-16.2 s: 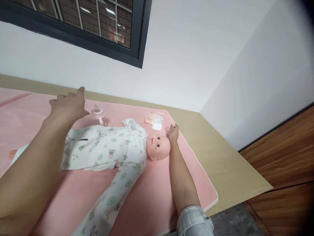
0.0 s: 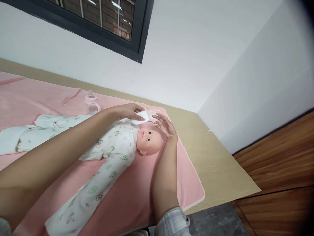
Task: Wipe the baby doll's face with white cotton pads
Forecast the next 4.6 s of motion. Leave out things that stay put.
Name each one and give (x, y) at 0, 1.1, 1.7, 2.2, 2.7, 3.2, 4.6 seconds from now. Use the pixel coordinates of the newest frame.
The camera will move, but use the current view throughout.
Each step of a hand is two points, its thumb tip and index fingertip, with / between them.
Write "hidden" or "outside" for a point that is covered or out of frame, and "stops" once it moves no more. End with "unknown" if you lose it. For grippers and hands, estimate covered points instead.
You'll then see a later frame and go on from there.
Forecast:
white cotton pad: (142, 117) (138, 131) (138, 128) (140, 126) (140, 126) (142, 128) (137, 129)
left hand: (145, 121)/(145, 119) (138, 135)/(138, 135) (138, 131)/(137, 132) (141, 128)/(142, 128) (143, 130)/(143, 130) (143, 131)/(149, 129) (138, 132)/(138, 133)
right hand: (163, 115)/(156, 115) (152, 120)/(149, 119) stops

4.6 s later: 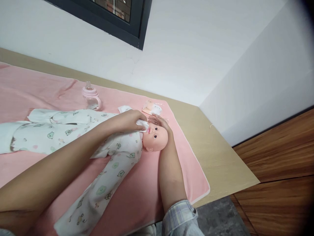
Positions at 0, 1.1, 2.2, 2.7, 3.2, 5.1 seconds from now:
white cotton pad: (143, 125) (147, 125) (142, 115) (153, 102) (154, 113) (154, 113)
left hand: (144, 128)/(143, 129) (150, 129)/(152, 129) (145, 120)/(144, 104) (139, 103)/(132, 88) (106, 80)/(100, 71) (101, 91)/(84, 83)
right hand: (155, 116)/(153, 115) (154, 116)/(152, 114) (155, 115)/(150, 117) (161, 107)/(158, 107) (155, 119)/(155, 115) (168, 114)/(176, 111)

